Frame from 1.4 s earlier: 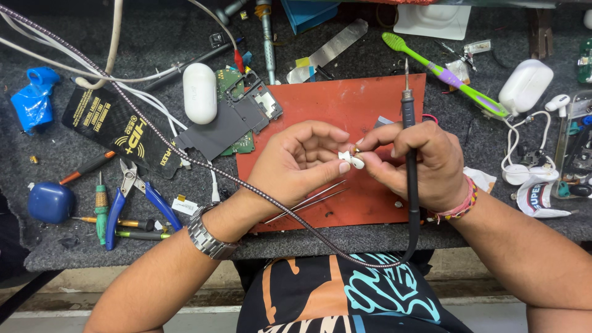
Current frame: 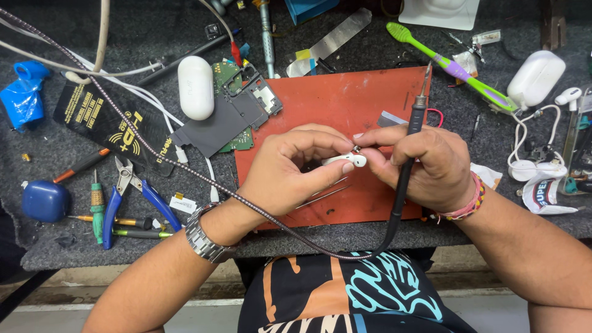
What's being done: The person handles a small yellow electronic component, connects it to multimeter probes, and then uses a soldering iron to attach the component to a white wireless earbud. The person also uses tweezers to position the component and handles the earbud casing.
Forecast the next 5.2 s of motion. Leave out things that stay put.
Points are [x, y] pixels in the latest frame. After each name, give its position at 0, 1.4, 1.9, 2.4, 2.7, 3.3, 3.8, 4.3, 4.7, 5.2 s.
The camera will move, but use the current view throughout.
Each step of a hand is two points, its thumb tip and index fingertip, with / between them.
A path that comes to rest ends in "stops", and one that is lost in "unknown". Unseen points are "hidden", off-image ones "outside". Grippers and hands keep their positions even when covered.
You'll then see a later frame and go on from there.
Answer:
black soldering iron: [410, 153] [416, 152] [408, 139] [391, 138] [372, 136] [360, 143] [352, 146] [353, 144] [367, 144] [402, 148]
white wireless earbud: [350, 160] [350, 157] [339, 134] [333, 130] [325, 130] [309, 129] [306, 130] [309, 131] stops
small yellow electronic component: [356, 149] [361, 148] hidden hidden hidden [312, 123] [308, 124] [310, 123] [312, 122] [314, 119]
left hand: [345, 168]/[351, 153] [345, 170]/[351, 152] [343, 143]/[342, 129] [323, 136]/[331, 123] [317, 136]/[325, 121] [301, 138]/[308, 117] [297, 137]/[307, 119] [299, 136]/[308, 121] stops
right hand: [366, 154]/[401, 152] [376, 154]/[406, 139] [373, 128]/[403, 124] [357, 139]/[384, 132] [340, 133]/[363, 127] [339, 140]/[347, 144] [335, 145]/[341, 145] [338, 143]/[342, 143] [331, 151]/[350, 141] [375, 140]/[365, 135]

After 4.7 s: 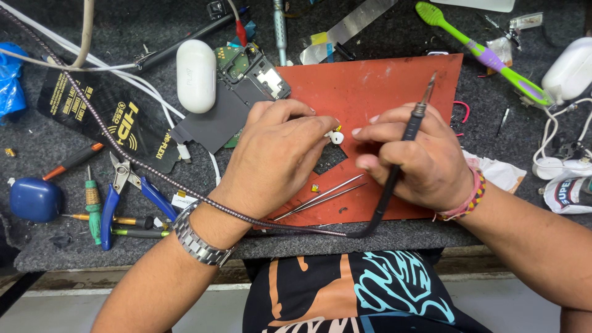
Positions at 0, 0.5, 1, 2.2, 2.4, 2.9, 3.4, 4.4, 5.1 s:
black soldering iron: [401, 155] [444, 163] [432, 174] [429, 172] [428, 172] [425, 172] [425, 171] [426, 170] [437, 167]
right hand: [358, 161]/[382, 153] [414, 154]/[398, 144] [381, 153]/[393, 148] [374, 157]/[386, 153] [373, 156]/[385, 151] [371, 157]/[383, 153] [372, 154]/[382, 151] [373, 156]/[383, 152] [382, 147]/[395, 142]

